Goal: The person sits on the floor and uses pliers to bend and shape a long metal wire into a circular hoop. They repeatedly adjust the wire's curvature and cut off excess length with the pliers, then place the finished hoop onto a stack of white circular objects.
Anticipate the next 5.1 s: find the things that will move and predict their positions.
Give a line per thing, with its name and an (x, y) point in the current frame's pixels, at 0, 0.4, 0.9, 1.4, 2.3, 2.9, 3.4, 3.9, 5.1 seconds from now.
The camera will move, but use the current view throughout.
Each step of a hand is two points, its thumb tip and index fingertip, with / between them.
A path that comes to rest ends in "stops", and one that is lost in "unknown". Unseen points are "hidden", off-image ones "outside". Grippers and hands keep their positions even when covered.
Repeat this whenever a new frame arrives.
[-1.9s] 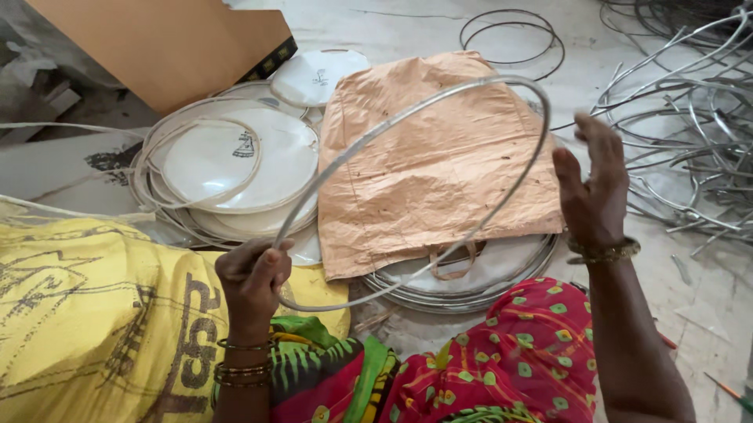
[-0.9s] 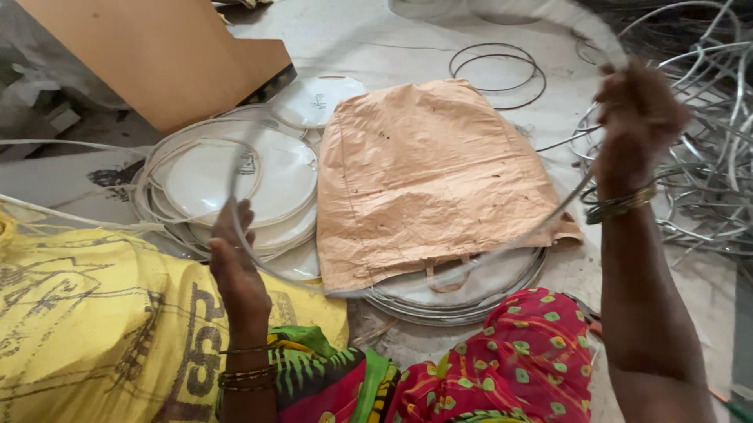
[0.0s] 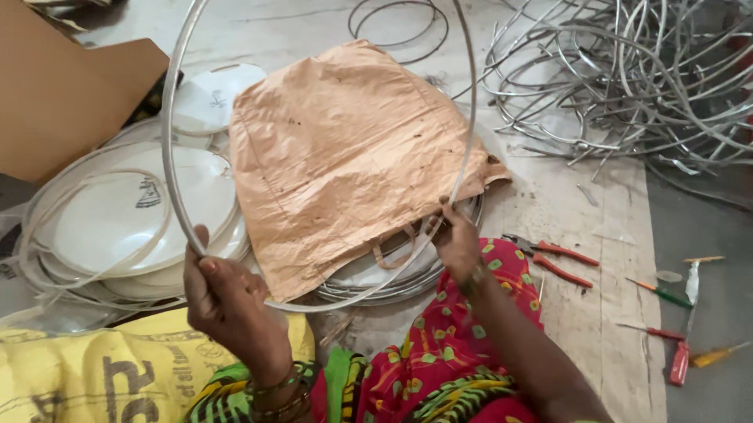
large silver metal hoop: (320, 123) (382, 126) (494, 138) (493, 137) (532, 141) (556, 141) (558, 141) (561, 144) (504, 217)
red-handled pliers: (548, 255) (548, 255) (550, 238) (552, 247) (589, 324) (588, 305) (583, 299) (583, 304) (580, 274)
left hand: (208, 254)/(201, 226) (258, 235)/(262, 212) (354, 220)/(357, 208) (365, 191)/(365, 181) (391, 169)/(389, 160) (406, 171)/(402, 156) (407, 172)/(404, 158) (409, 173)/(405, 160) (440, 229)/(448, 237)
right hand: (445, 199)/(440, 191) (514, 254)/(504, 233) (571, 262)/(575, 247) (552, 280)/(556, 266) (595, 355)/(571, 336) (588, 334)/(569, 316) (585, 329)/(570, 312) (578, 328)/(579, 317) (525, 317)/(518, 279)

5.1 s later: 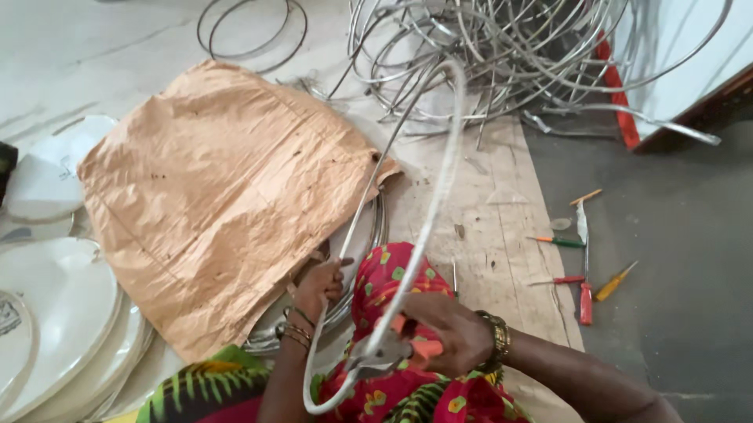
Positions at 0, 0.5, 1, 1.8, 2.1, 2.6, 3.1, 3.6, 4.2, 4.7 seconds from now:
large silver metal hoop: (386, 233) (88, 210) (289, 318) (287, 276) (213, 263) (357, 265) (65, 231) (298, 276) (97, 241) (252, 253)
red-handled pliers: (402, 350) (361, 247) (281, 280) (316, 356) (360, 313) (290, 311) (310, 303) (319, 350) (304, 299) (290, 297)
left hand: (340, 253)/(351, 257) outside (274, 349)/(283, 340) (299, 342)/(304, 319) (96, 365)/(100, 367) (390, 370)/(388, 355) outside (292, 348)/(293, 330) outside (161, 407)/(155, 392)
right hand: (410, 355)/(390, 321) (363, 273)/(362, 270) (280, 301)/(291, 310) (310, 382)/(291, 348) (338, 336)/(329, 328) (296, 337)/(309, 338) (317, 335)/(319, 321) (308, 374)/(289, 352) (303, 327)/(314, 322) (290, 324)/(306, 321)

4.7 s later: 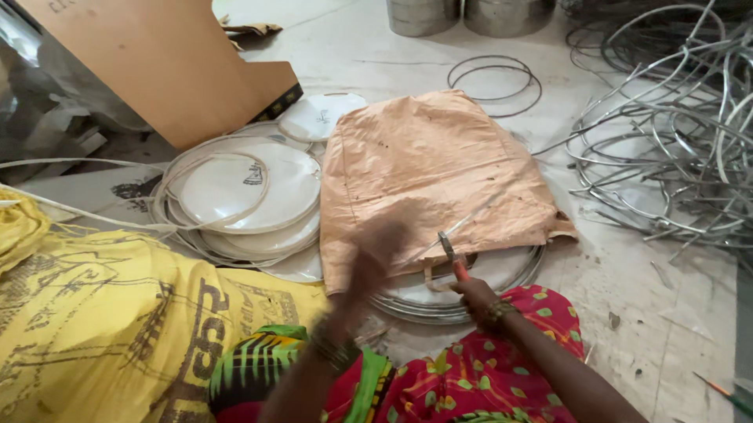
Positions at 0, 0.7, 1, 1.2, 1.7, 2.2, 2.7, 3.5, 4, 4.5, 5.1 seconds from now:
large silver metal hoop: (482, 200) (492, 243) (394, 171) (391, 141) (496, 213) (432, 208) (422, 222) (404, 268) (405, 255) (390, 229) (389, 230)
red-handled pliers: (454, 262) (514, 294) (521, 298) (477, 276) (462, 266) (500, 253) (495, 282) (536, 271) (524, 231) (457, 180) (458, 204)
left hand: (414, 237)/(415, 228) (411, 277)/(418, 283) (226, 187)/(251, 198) (255, 172)/(270, 160) (446, 247)/(451, 235) (349, 255)/(356, 253) (344, 214)/(338, 197) (427, 259)/(406, 249) (401, 245)/(380, 248) (383, 188)/(362, 204) (373, 213)/(351, 219)
right hand: (443, 280)/(451, 288) (480, 314)/(482, 293) (508, 324)/(502, 308) (472, 302)/(474, 306) (446, 284)/(459, 295) (491, 297)/(485, 275) (520, 302)/(493, 265) (582, 273)/(550, 246) (572, 217)/(552, 184) (466, 189)/(472, 152) (495, 213)/(465, 176)

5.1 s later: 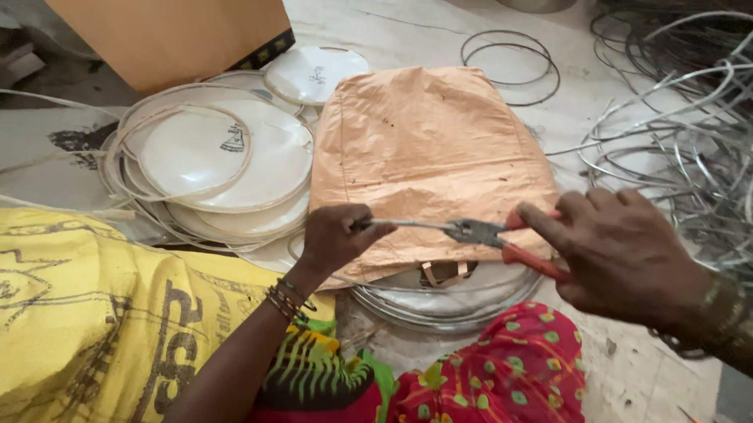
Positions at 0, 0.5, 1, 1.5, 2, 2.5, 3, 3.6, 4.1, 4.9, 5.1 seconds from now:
large silver metal hoop: (412, 253) (413, 251) (405, 245) (437, 270) (420, 282) (402, 259) (405, 307) (404, 139) (413, 170) (439, 178) (438, 176)
red-handled pliers: (508, 241) (486, 233) (471, 225) (487, 260) (437, 268) (548, 241) (523, 287) (505, 327) (434, 345) (408, 328) (423, 322)
left hand: (395, 230)/(364, 231) (371, 228)/(346, 230) (363, 214)/(341, 215) (375, 239)/(357, 236) (345, 250)/(333, 242) (299, 197)/(276, 202) (360, 183)/(360, 194) (354, 177)/(365, 164) (347, 223)/(357, 214) (360, 234)/(370, 227) (360, 230)/(370, 224)
right hand: (556, 262)/(522, 208) (543, 267)/(493, 200) (510, 257)/(481, 191) (536, 302)/(488, 252) (457, 284)/(433, 282) (544, 281)/(521, 234) (521, 319)/(509, 288) (508, 352)/(490, 332) (448, 345)/(415, 341) (419, 324)/(393, 319) (433, 326)/(407, 319)

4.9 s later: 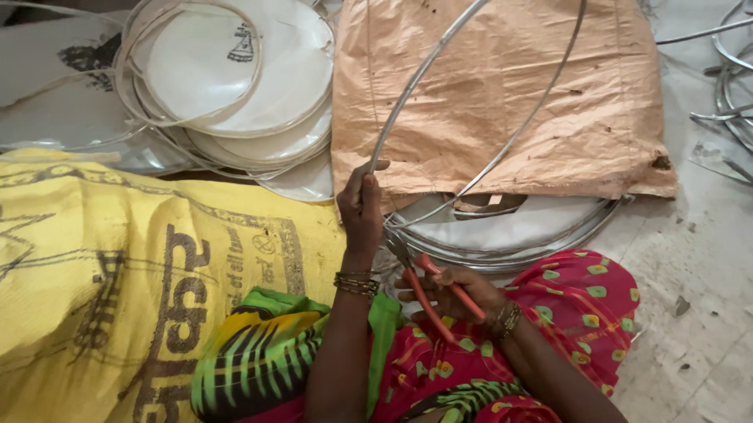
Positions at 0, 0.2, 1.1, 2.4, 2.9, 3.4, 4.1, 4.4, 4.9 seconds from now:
large silver metal hoop: (476, 100) (476, 97) (507, 89) (642, 282) (639, 225) (576, 190) (531, 130) (540, 136) (399, 68)
red-handled pliers: (426, 280) (444, 273) (492, 278) (448, 332) (445, 323) (446, 316) (456, 293) (447, 292) (480, 295)
left hand: (370, 177)/(383, 166) (369, 172)/(383, 164) (363, 166)/(366, 180) (295, 255)/(325, 253) (290, 263)/(322, 251) (258, 236)/(287, 250) (244, 201)/(274, 225) (249, 188)/(282, 212) (243, 184)/(280, 199)
right hand: (437, 279)/(411, 267) (454, 281)/(428, 268) (490, 300)/(474, 278) (468, 358)/(427, 311) (462, 335)/(438, 328) (447, 337)/(419, 317) (456, 326)/(447, 300) (454, 329)/(453, 291) (481, 339)/(493, 299)

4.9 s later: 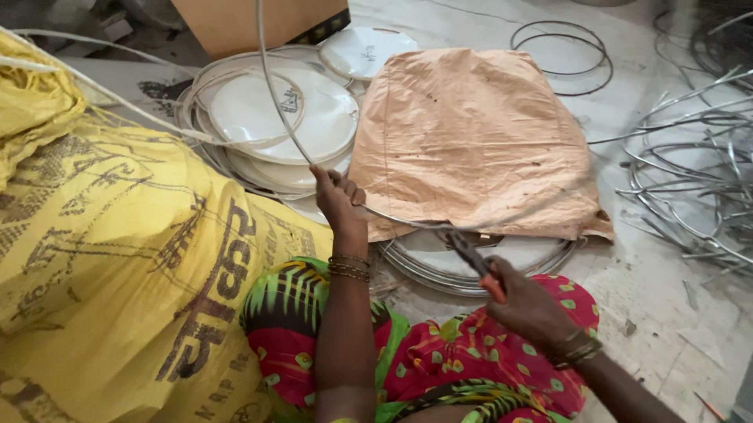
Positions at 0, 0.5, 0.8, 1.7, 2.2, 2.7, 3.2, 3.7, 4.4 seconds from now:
large silver metal hoop: (435, 100) (395, 199) (353, 210) (361, 203) (373, 194) (389, 140) (427, 153) (428, 156) (435, 153)
red-handled pliers: (480, 268) (473, 262) (461, 240) (455, 218) (442, 249) (439, 280) (445, 305) (430, 296) (427, 295)
left hand: (309, 166)/(334, 181) (441, 223)/(441, 224) (452, 226)/(458, 225) (319, 208)/(339, 188) (316, 149)/(333, 150) (352, 166)/(359, 146) (384, 173)/(389, 159) (384, 174)/(387, 160) (386, 180)/(389, 167)
right hand: (482, 300)/(489, 274) (481, 289)/(491, 274) (453, 271)/(467, 244) (436, 233)/(453, 217) (431, 272)/(448, 247) (437, 302)/(454, 281) (453, 307)/(428, 304) (440, 294)/(414, 295) (441, 294)/(444, 309)

